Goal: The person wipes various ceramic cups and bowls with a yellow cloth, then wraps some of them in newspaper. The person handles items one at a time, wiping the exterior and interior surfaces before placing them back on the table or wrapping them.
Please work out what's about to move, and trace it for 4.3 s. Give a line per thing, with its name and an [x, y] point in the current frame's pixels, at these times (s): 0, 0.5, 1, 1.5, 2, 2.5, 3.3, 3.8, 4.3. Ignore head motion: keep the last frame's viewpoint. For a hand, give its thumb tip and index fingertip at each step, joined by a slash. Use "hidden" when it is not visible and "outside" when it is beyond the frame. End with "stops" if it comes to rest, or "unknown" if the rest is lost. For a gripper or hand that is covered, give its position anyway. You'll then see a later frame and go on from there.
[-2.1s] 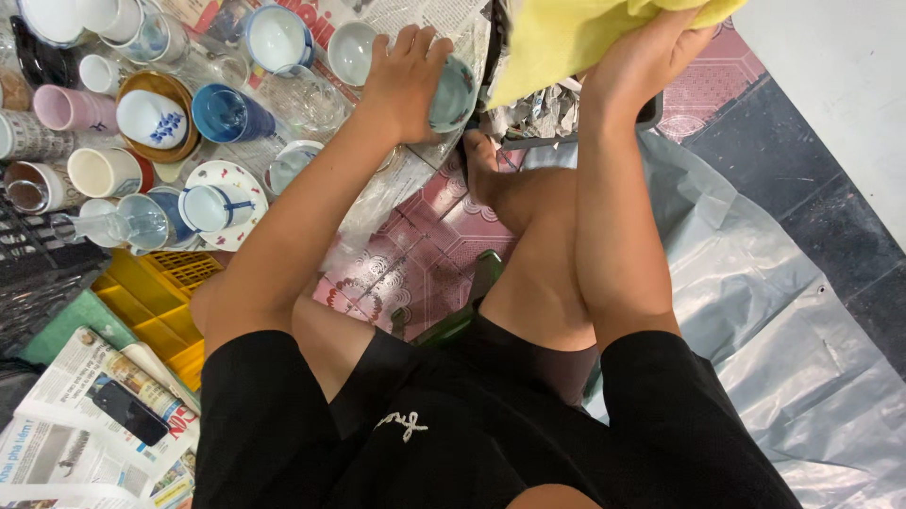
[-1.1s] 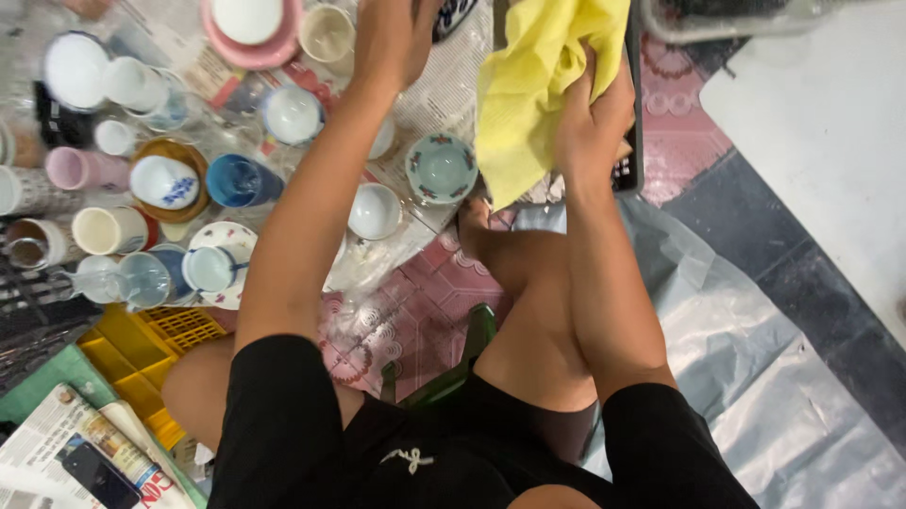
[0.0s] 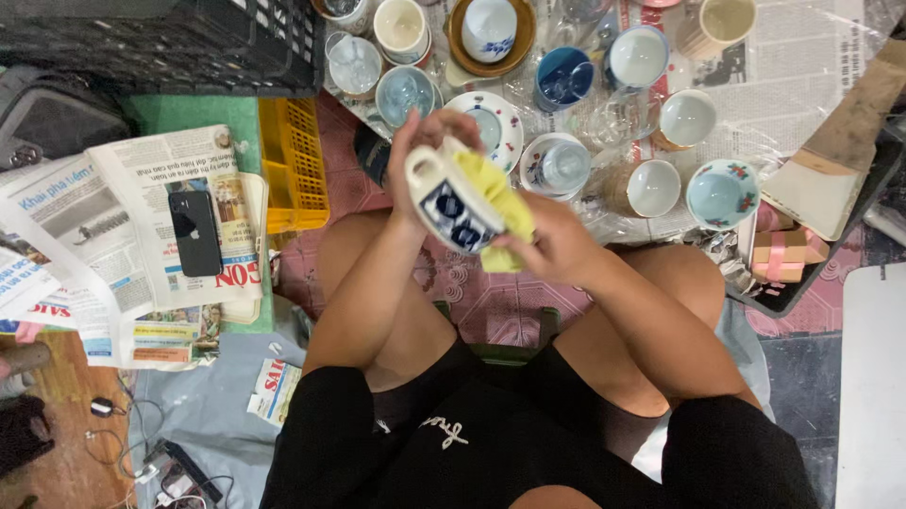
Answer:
yellow cloth: [495, 205] [514, 144] [505, 176] [527, 230] [553, 209] [558, 113] [459, 110] [741, 195] [755, 270]
cream two-handled bowl with dark blue pattern: [456, 201] [468, 133] [489, 142] [494, 157] [512, 165] [443, 135] [392, 87] [455, 80] [499, 95]
left hand: [412, 109]/[464, 141] [450, 141]/[466, 95] [459, 141]/[489, 117] [506, 250]/[469, 106] [523, 242]/[500, 133] [374, 148]/[428, 103] [351, 136]/[394, 88] [387, 114]/[426, 58] [428, 134]/[492, 79]
right hand: [495, 238]/[494, 222] [534, 197]/[502, 167] [506, 204]/[506, 188] [515, 215]/[514, 204] [510, 220]/[517, 162] [581, 153]/[583, 119] [506, 212]/[476, 177] [744, 245]/[775, 240] [775, 281]/[790, 261]

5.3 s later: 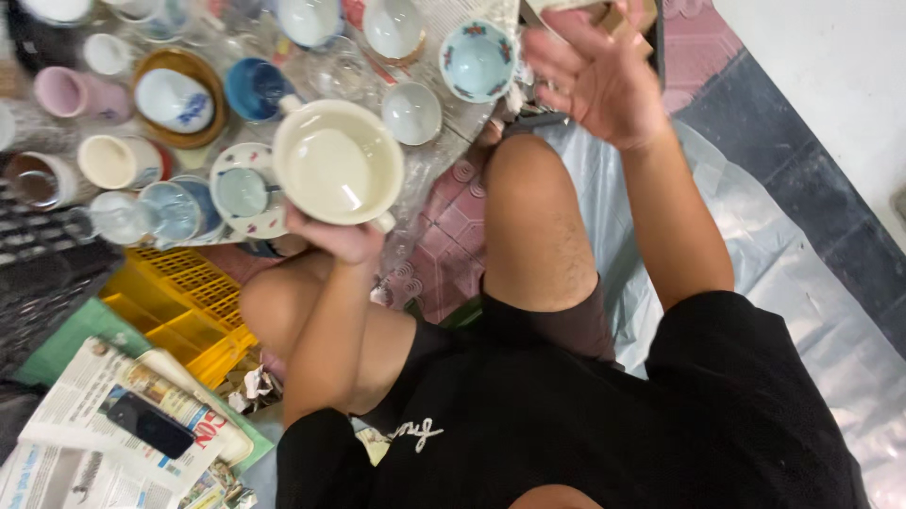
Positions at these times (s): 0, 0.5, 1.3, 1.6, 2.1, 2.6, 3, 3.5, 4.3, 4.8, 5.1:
cream two-handled bowl with dark blue pattern: [337, 163] [373, 153] outside outside outside outside outside outside hidden hidden hidden
newspaper sheet with light blue panel: hidden hidden hidden hidden hidden hidden [284, 285] [364, 276] [367, 267] [350, 309] [386, 337]
left hand: [286, 202]/[302, 154] [366, 197]/[362, 138] [354, 183]/[302, 148] [269, 231]/[235, 214] unknown
right hand: [619, 42]/[553, 36] [407, 221]/[386, 191] outside outside [325, 265]/[287, 251] [314, 276]/[282, 269] [332, 298]/[297, 268] [384, 258]/[380, 250] [398, 237]/[385, 224] [395, 260]/[396, 257] [441, 266]/[442, 265]

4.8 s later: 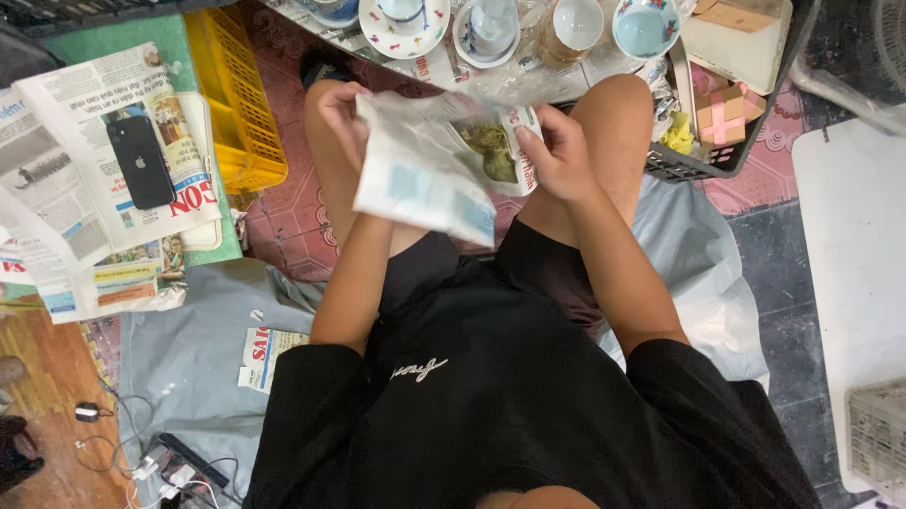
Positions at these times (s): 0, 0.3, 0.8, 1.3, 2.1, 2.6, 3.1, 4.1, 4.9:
light blue floral bowl: [646, 25] [646, 25] [646, 25] hidden hidden hidden hidden [594, 194] [597, 177]
newspaper sheet with light blue panel: [442, 163] [498, 170] [543, 217] [555, 202] [566, 178] [564, 169] [563, 173] [533, 198] [559, 177]
left hand: [388, 110]/[354, 86] [437, 264]/[414, 114] [463, 171]/[466, 166] [557, 163]/[536, 171] [594, 183]/[597, 120] [602, 189]/[612, 129] [614, 203]/[638, 151] [484, 156]/[466, 111] [550, 244]/[578, 221]
right hand: [519, 133]/[518, 134] [561, 155]/[560, 158] [657, 210]/[650, 218] [637, 220]/[628, 227] [667, 185]/[645, 178] [649, 65]/[633, 77] unknown

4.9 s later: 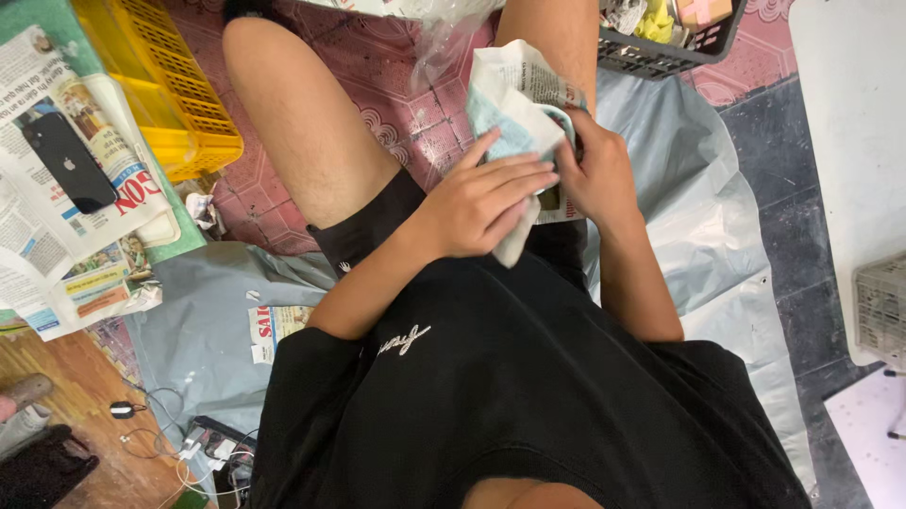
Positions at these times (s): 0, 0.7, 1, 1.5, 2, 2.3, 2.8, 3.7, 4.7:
light blue floral bowl: [559, 127] [533, 144] [548, 167] [545, 185] [549, 182] [531, 188] [555, 162] hidden hidden
newspaper sheet with light blue panel: [521, 130] [537, 126] [537, 137] [526, 148] [504, 147] [501, 163] [504, 163] [548, 187] [554, 196]
left hand: [520, 208]/[546, 179] [526, 189]/[500, 177] [537, 209]/[506, 193] [511, 157]/[504, 108] [478, 160]/[482, 134] [472, 157]/[481, 150] [466, 149]/[469, 149] [531, 229]/[534, 199] [547, 160]/[567, 138]
right hand: [558, 135]/[557, 115] [584, 106]/[583, 108] [589, 147]/[587, 141] [557, 187]/[559, 175] [538, 216]/[560, 171] [553, 221]/[556, 211] [549, 206]/[550, 198] [577, 222]/[568, 201] [619, 209]/[620, 188]

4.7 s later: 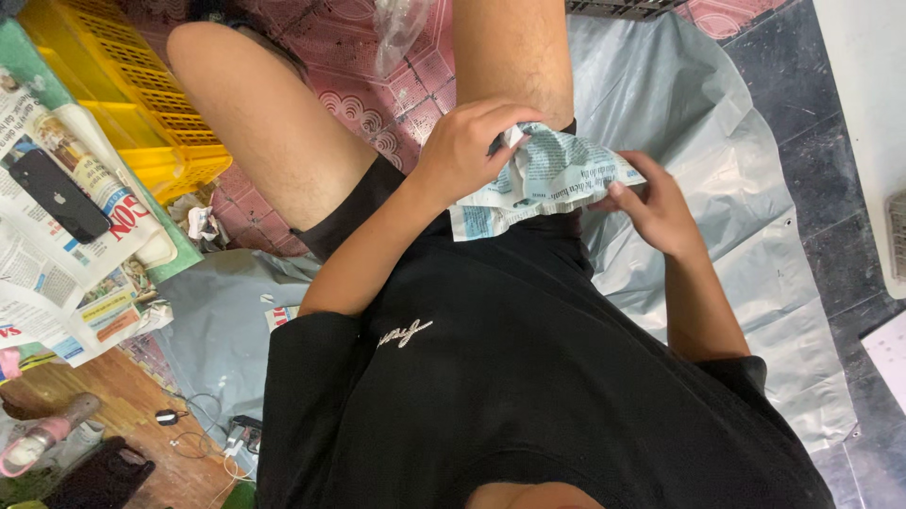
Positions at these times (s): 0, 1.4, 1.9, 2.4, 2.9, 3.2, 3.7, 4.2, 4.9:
newspaper sheet with light blue panel: [538, 177] [518, 172] [519, 164] [527, 147] [522, 151] [529, 142] [522, 151] [520, 151] outside
left hand: [522, 142]/[539, 116] [487, 198]/[510, 188] [504, 178]/[503, 170] [509, 176]/[521, 167] [524, 209]/[530, 189] [518, 209]/[527, 186] [491, 196]/[518, 153] [504, 194]/[509, 161] [486, 31]/outside
right hand: [610, 180]/[610, 158] [549, 200]/[540, 162] [560, 194]/[534, 163] [551, 178]/[544, 160] [539, 213]/[535, 172] [548, 183]/[526, 168] [545, 185]/[528, 174] [543, 191]/[535, 175] [532, 26]/[509, 8]

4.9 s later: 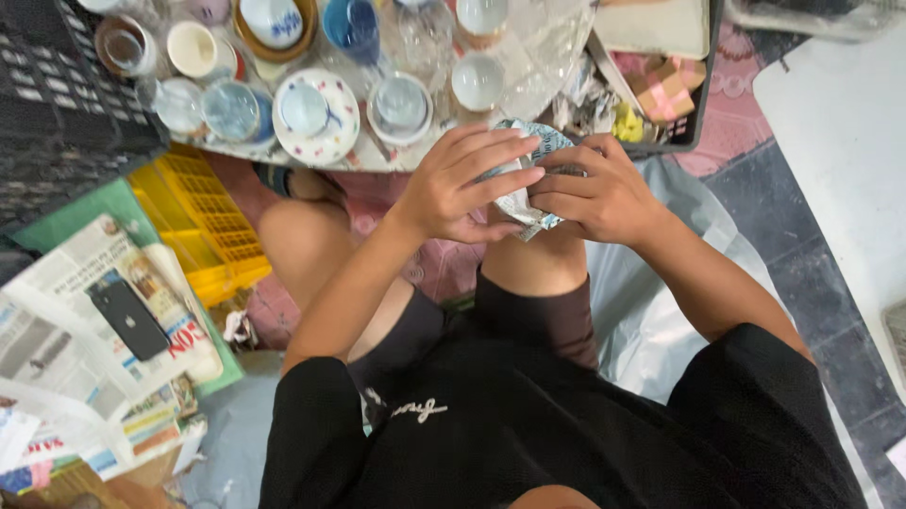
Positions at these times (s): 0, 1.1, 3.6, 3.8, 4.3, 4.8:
newspaper sheet with light blue panel: [527, 173] outside outside hidden hidden hidden
newspaper sheet with green photo: hidden hidden outside [232, 60] [401, 52] [409, 49]
left hand: [518, 221]/[535, 174] [470, 110]/[460, 44] [182, 148]/[132, 157] [241, 137]/[187, 125] [407, 101]/[355, 68] [421, 99]/[390, 46]
right hand: [552, 207]/[535, 199] outside outside [271, 28]/outside [432, 44]/[461, 21] [433, 55]/[458, 65]

